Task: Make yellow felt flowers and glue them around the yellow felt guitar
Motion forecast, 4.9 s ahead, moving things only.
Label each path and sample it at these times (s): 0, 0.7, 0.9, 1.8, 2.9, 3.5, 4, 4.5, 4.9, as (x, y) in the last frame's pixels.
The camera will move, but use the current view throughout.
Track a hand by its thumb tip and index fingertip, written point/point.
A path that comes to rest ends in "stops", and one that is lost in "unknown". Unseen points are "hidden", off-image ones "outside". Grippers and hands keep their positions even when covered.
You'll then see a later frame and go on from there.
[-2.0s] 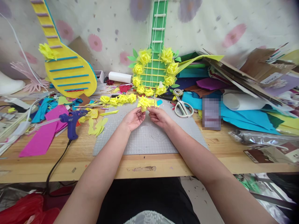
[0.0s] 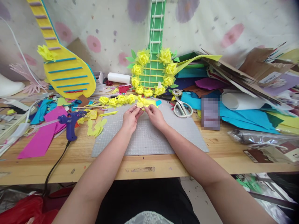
left hand: (140, 108)/(139, 104) (135, 106)/(133, 105) (134, 106)/(132, 105) (135, 107)/(134, 105) (136, 107)/(135, 104) (136, 108)/(135, 106) (136, 106)/(134, 105) (134, 105)/(135, 105) (136, 107)/(135, 106)
right hand: (144, 107)/(148, 112) (143, 108)/(143, 110) (143, 109)/(144, 111) (143, 106)/(145, 114) (142, 109)/(143, 115) stops

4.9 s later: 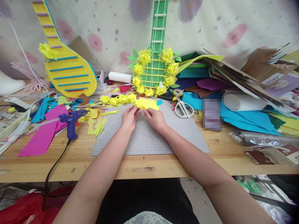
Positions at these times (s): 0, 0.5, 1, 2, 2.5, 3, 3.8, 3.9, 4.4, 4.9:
yellow felt flower: (139, 104) (138, 104) (134, 101) (143, 105) (142, 109) (142, 110) (140, 113) (140, 113) (141, 110) (143, 107)
thin wooden stick: (142, 110) (141, 110) (141, 110) (145, 101) (143, 104) (143, 106) (136, 107) (138, 107) (136, 109) (135, 112)
left hand: (136, 107)/(136, 106) (135, 107)/(135, 105) (131, 105)/(131, 104) (142, 108)/(141, 108) (145, 111)/(144, 108) (144, 111)/(143, 108) (138, 106)/(141, 108) (137, 103)/(142, 109) (142, 106)/(140, 107) (143, 106)/(140, 108)
right hand: (143, 110)/(145, 117) (142, 111)/(143, 117) (142, 113)/(146, 117) (149, 106)/(149, 110) (147, 107)/(146, 111) (146, 108)/(146, 112) (143, 111)/(143, 113) (144, 111)/(143, 113) (143, 113)/(143, 114) (142, 115)/(142, 115)

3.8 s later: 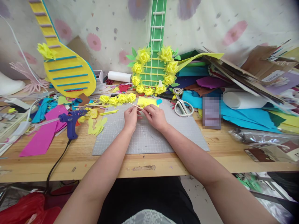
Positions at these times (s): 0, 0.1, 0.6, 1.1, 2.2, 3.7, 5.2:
yellow felt flower: (140, 112) (140, 112) (141, 109) (142, 106) (143, 102) (145, 101) (141, 101)
thin wooden stick: (136, 106) (137, 106) (136, 108) (134, 111) (139, 106) (145, 108) (144, 109)
right hand: (143, 110)/(142, 112) (143, 110)/(143, 112) (142, 112)/(143, 113) (141, 114)/(142, 114) (144, 110)/(144, 110) (146, 108)/(152, 111) (145, 109)/(148, 112)

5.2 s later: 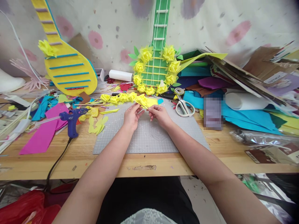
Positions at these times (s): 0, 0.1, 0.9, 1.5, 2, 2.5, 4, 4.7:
yellow felt flower: (143, 101) (142, 101) (140, 102) (140, 105) (141, 103) (140, 104) (133, 100) (146, 106)
thin wooden stick: (145, 108) (145, 108) (144, 110) (144, 111) (143, 111) (142, 111) (141, 112) (148, 100)
left hand: (139, 105)/(138, 103) (139, 105)/(139, 104) (139, 103)/(139, 104) (138, 104)/(138, 106) (136, 104)/(137, 104) (136, 103)/(136, 104) (131, 101)/(130, 102) (146, 107)/(145, 109)
right hand: (147, 109)/(150, 111) (147, 109)/(148, 112) (144, 110)/(148, 113) (143, 113)/(148, 116) (145, 113)/(148, 116) (144, 114)/(146, 117) (145, 116)/(147, 117) (149, 107)/(154, 110)

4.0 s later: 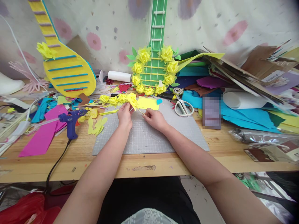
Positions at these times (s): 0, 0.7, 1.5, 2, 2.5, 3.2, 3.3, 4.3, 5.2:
yellow felt flower: (132, 100) (145, 107) (149, 105) (148, 103) (148, 104) (147, 103) (147, 103) (142, 100) (144, 100)
thin wooden stick: (140, 112) (147, 100) (152, 100) (154, 103) (154, 103) (152, 101) (151, 101) (145, 107) (144, 109)
left hand: (130, 102)/(129, 102) (145, 108)/(144, 110) (149, 110)/(151, 112) (150, 110)/(150, 112) (149, 111)/(149, 112) (144, 107)/(142, 107) (144, 107)/(142, 106) (138, 105)/(138, 104) (139, 105)/(139, 105)
right hand: (144, 116)/(146, 118) (148, 108)/(153, 110) (153, 104)/(155, 107) (154, 104)/(156, 106) (154, 104)/(156, 106) (153, 105)/(155, 106) (153, 105)/(155, 106) (148, 108)/(147, 109) (145, 113)/(148, 116)

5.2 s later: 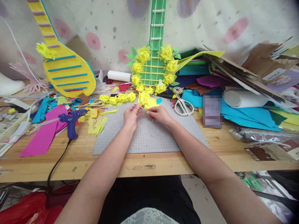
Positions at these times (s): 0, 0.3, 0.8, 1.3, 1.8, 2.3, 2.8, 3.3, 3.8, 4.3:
yellow felt flower: (144, 100) (141, 99) (139, 103) (139, 103) (138, 102) (137, 102) (138, 102) (136, 101) stops

